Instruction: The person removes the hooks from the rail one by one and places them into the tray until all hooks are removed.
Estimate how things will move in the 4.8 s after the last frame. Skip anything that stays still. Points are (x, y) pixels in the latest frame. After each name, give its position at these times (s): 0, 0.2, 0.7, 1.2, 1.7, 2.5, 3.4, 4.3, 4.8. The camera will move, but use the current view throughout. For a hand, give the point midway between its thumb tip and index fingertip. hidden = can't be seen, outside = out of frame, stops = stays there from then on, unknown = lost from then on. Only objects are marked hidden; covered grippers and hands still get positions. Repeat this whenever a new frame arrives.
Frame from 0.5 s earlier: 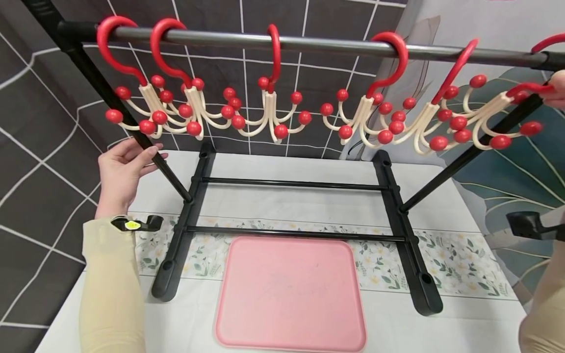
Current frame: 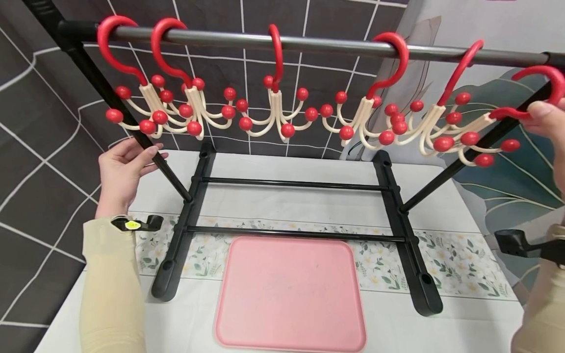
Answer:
red and cream multi-prong hook: hidden hidden (461, 135) (419, 166) (367, 196) (292, 236) (251, 261) stops

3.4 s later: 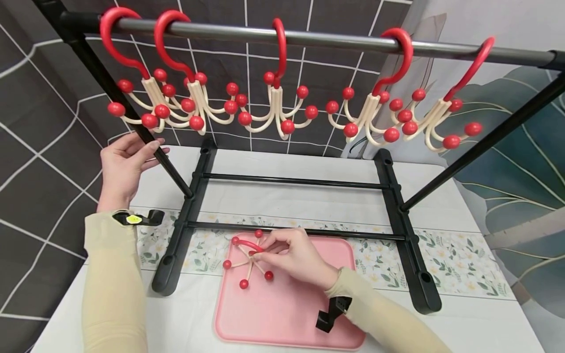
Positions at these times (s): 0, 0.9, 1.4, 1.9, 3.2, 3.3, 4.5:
red and cream multi-prong hook: (439, 112) (439, 112) (439, 112) (439, 112) (439, 110) (442, 109) (452, 109)
right hand: (260, 258) (266, 242) (319, 201) (417, 148) (482, 64) (485, 65) (517, 62)

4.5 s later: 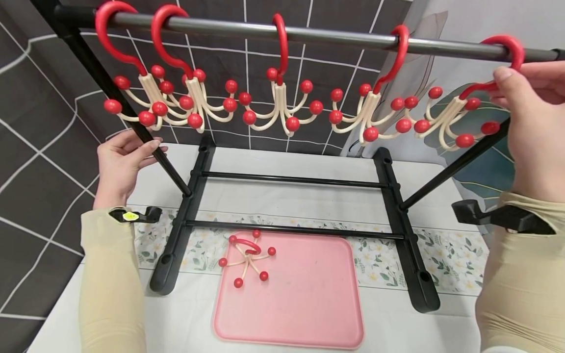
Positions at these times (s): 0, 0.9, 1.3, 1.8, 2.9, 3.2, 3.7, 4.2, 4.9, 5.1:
red and cream multi-prong hook: (454, 108) (459, 123) (461, 130) (414, 167) (325, 228) (309, 240) (293, 254) (287, 258) stops

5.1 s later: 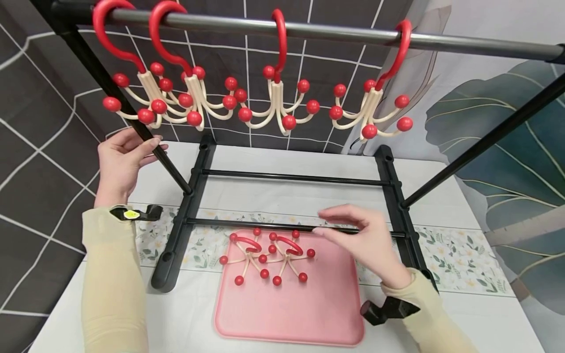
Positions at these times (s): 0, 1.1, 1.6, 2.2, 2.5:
right hand: (323, 224) (420, 73) (412, 57) (413, 54) (416, 53)

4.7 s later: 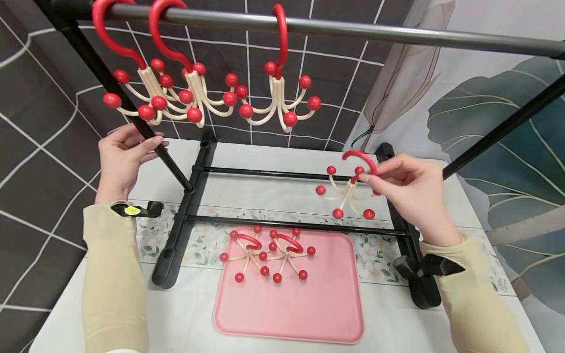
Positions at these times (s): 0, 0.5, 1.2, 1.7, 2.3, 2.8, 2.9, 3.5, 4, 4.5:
red and cream multi-prong hook: (350, 189) (337, 227) (330, 252) (326, 256) stops
right hand: (374, 176) (357, 220) (349, 246) (349, 254) (355, 245) (362, 200) (362, 191) (336, 130) (301, 69) (281, 52)

